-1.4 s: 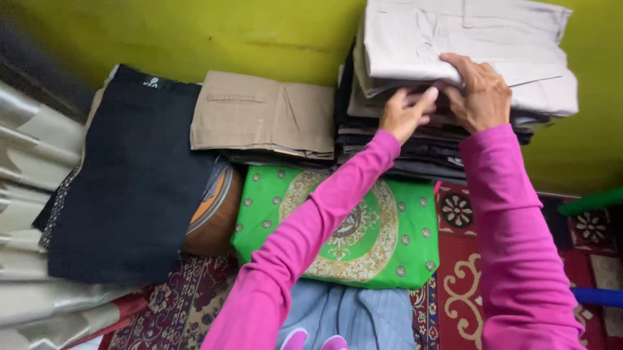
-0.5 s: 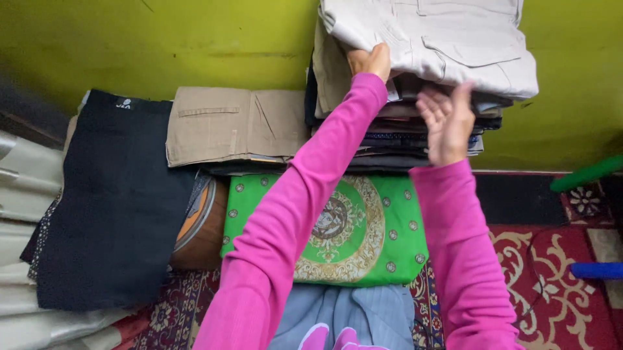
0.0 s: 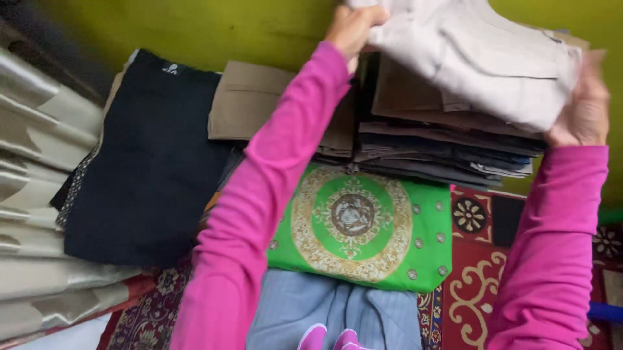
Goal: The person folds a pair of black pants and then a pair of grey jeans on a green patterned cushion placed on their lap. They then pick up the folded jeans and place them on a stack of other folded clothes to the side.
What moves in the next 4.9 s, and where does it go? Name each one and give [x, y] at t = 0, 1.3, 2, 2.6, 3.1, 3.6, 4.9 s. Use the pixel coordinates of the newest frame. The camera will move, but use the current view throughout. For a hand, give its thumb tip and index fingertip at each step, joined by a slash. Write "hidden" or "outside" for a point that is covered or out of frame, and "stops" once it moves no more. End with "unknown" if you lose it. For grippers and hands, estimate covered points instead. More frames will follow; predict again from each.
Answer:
off-white cargo shorts: [477, 56] [281, 101] [266, 109] stops
khaki pants with white tag: [419, 95] [419, 95] [500, 35] [541, 27] [407, 38] [291, 79] [317, 66]
beige shorts with grey waistband: hidden [421, 83] [421, 83] [421, 83] [421, 83] [421, 83] [546, 43]
left hand: [377, 19]/[379, 14] [252, 114]/[219, 120] [379, 88]/[382, 72] [451, 0]/[458, 4] [312, 18]/outside [245, 90]/[234, 77] [422, 11]/[427, 46]
right hand: [568, 71]/[548, 51] [353, 123]/[350, 104] [455, 58]/[456, 48] [454, 91]/[454, 85] [483, 99]/[496, 85] [345, 99]/[368, 69] [497, 34]/[493, 39]

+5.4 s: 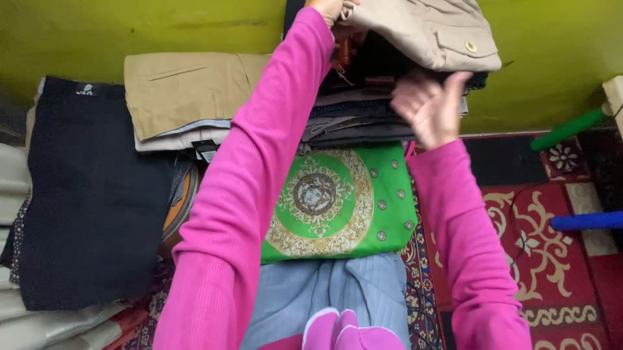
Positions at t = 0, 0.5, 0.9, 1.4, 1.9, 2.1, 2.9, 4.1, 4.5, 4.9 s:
beige shorts with grey waistband: [325, 71] [278, 85] [183, 106] [193, 111] [187, 108] [187, 108] [187, 108] [187, 108] [187, 108] hidden
black pants with red tags: [389, 66] [389, 66] [389, 66] [389, 66] [357, 62] [363, 47] [375, 41] [204, 103] [121, 134] [121, 134]
grey cargo shorts: hidden hidden hidden hidden [226, 93] [226, 93] [226, 93] [226, 93] [339, 48] [382, 31]
right hand: [467, 79]/[416, 75] [398, 79]/[380, 67] [275, 100]/[281, 74] [255, 128]/[249, 110] [326, 62]/[329, 67] [367, 20]/[359, 26] [450, 86]/[407, 69] [285, 117]/[282, 95] [358, 71]/[342, 46] [374, 36]/[373, 28]

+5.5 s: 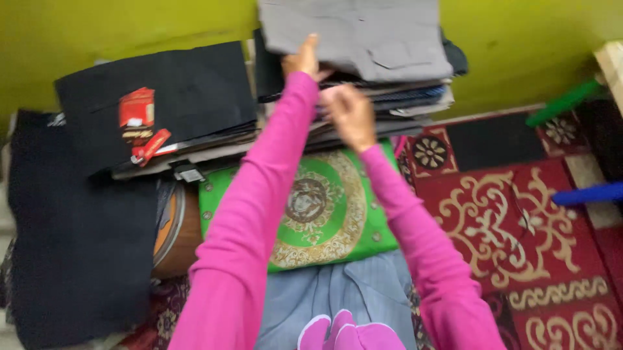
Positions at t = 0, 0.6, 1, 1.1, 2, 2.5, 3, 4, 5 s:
grey cargo shorts: [355, 37] [247, 77] [163, 116] [162, 119] [167, 102] stops
black pants with orange sticker: [273, 73] [273, 73] [273, 73] [273, 73] [360, 52] [390, 38] [307, 36] [176, 148] [176, 148]
light beige chino pants: [365, 110] [365, 110] [365, 110] [365, 110] [365, 110] [365, 110] [365, 110] [356, 63] [384, 39]
left hand: [311, 33]/[311, 44] [186, 59]/[186, 59] [142, 151]/[138, 158] [145, 157]/[141, 162] [330, 109]/[312, 96] [341, 47]/[323, 53] [247, 61]/[232, 62] [171, 126]/[141, 108] [302, 78]/[285, 67]
right hand: [330, 91]/[326, 88] [334, 81]/[330, 68] [237, 126]/[260, 115] [237, 129]/[257, 117] [347, 53]/[349, 47] [348, 88]/[340, 90] [403, 58]/[400, 57] [313, 107]/[303, 88] [358, 41]/[356, 36]

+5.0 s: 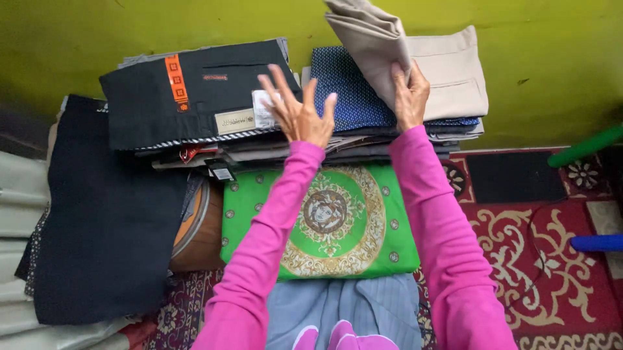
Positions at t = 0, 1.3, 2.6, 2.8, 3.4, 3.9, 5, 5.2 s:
light beige chino pants: [419, 66] [154, 98] [228, 141] stops
blue patterned shorts: [355, 89] [355, 89] [417, 84] [423, 85] [402, 97] [398, 81] [163, 91] [163, 91]
grey washed jeans: hidden hidden [336, 130] [336, 130] [336, 130] [336, 130] [336, 130] [367, 105]
left hand: [334, 96]/[319, 84] [121, 122]/[103, 106] [318, 142]/[323, 132] [334, 139]/[333, 128] [386, 117]/[357, 117] [344, 48]/[348, 51] [154, 142]/[87, 145] [239, 141]/[207, 124]
right hand: [393, 67]/[392, 61] [318, 100]/[331, 60] [407, 79]/[404, 76] [415, 80]/[407, 81] [359, 129]/[360, 119] [483, 124]/[459, 110] [328, 128]/[336, 99] [340, 138]/[341, 111]

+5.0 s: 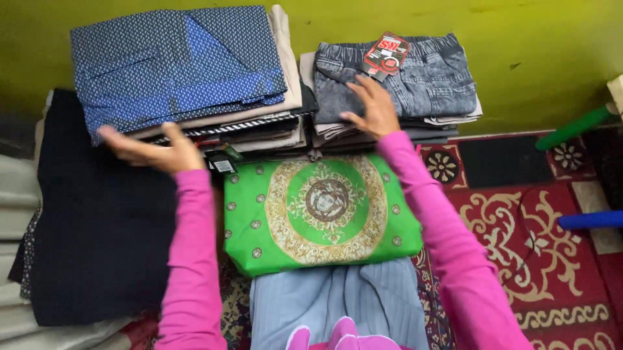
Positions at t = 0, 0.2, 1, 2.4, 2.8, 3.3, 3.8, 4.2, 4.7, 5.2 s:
grey washed jeans: [399, 80] [395, 83] [422, 70] [429, 78] [437, 80] [439, 80] [440, 85] [435, 82] [437, 84] [443, 82]
taupe pants with brown label: [308, 73] [308, 73] [308, 73] [370, 80] [365, 75] [364, 79] [367, 76] [361, 67] [362, 69] [368, 65]
dark grey pants: hidden hidden hidden hidden [347, 111] [347, 111] [347, 111] [347, 111] [347, 111] [368, 109]
left hand: [171, 129]/[108, 132] [258, 125]/[228, 108] [348, 139]/[345, 118] [362, 59]/[365, 54] [364, 107]/[366, 81] [348, 137]/[328, 131] [349, 111]/[338, 98] [364, 85]/[362, 88] [333, 147]/[327, 142] [328, 116]/[324, 121]
right hand: [341, 113]/[349, 84] [351, 124]/[351, 96] [410, 71]/[404, 63] [376, 96]/[401, 61] [393, 77]/[396, 77] [395, 74]/[397, 72] [400, 75]/[402, 73] [379, 94]/[390, 70] stops

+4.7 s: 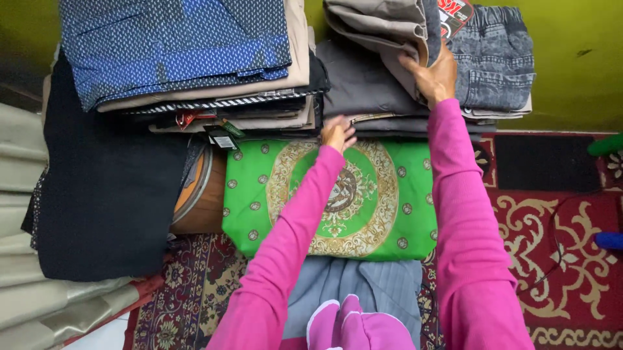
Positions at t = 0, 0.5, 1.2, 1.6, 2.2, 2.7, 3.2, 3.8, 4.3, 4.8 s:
grey washed jeans: [477, 56] [485, 54] [487, 51] [482, 54] [484, 54] [493, 56] [491, 56] [481, 60] [486, 65] [478, 59]
taupe pants with brown label: [389, 29] [396, 25] [412, 18] [416, 21] [416, 24] [423, 20] [416, 25] [409, 33] [415, 41] [385, 40]
dark grey pants: [362, 83] [372, 75] [377, 15] [374, 48] [365, 46] [398, 39] [387, 43] [376, 42] [376, 43] [353, 56]
cream pants with plaid lining: [370, 118] [370, 118] [370, 118] [370, 118] [359, 85] [374, 63] [364, 65] [355, 79] [359, 64] [354, 73]
left hand: [346, 120]/[342, 113] [345, 83]/[340, 89] [401, 38]/[396, 33] [333, 121]/[326, 124] [338, 113]/[340, 119] [385, 38]/[377, 37] [375, 87]/[353, 54] [342, 118]/[358, 99] [356, 81]/[370, 71] [338, 106]/[354, 91]
right hand: [403, 58]/[419, 41] [407, 57]/[421, 38] [402, 47]/[427, 32] [400, 48]/[423, 33] [399, 49]/[421, 34] [403, 48]/[427, 33] [398, 51]/[428, 39] [392, 54]/[425, 39] [393, 54]/[426, 37] [377, 66]/[412, 25]

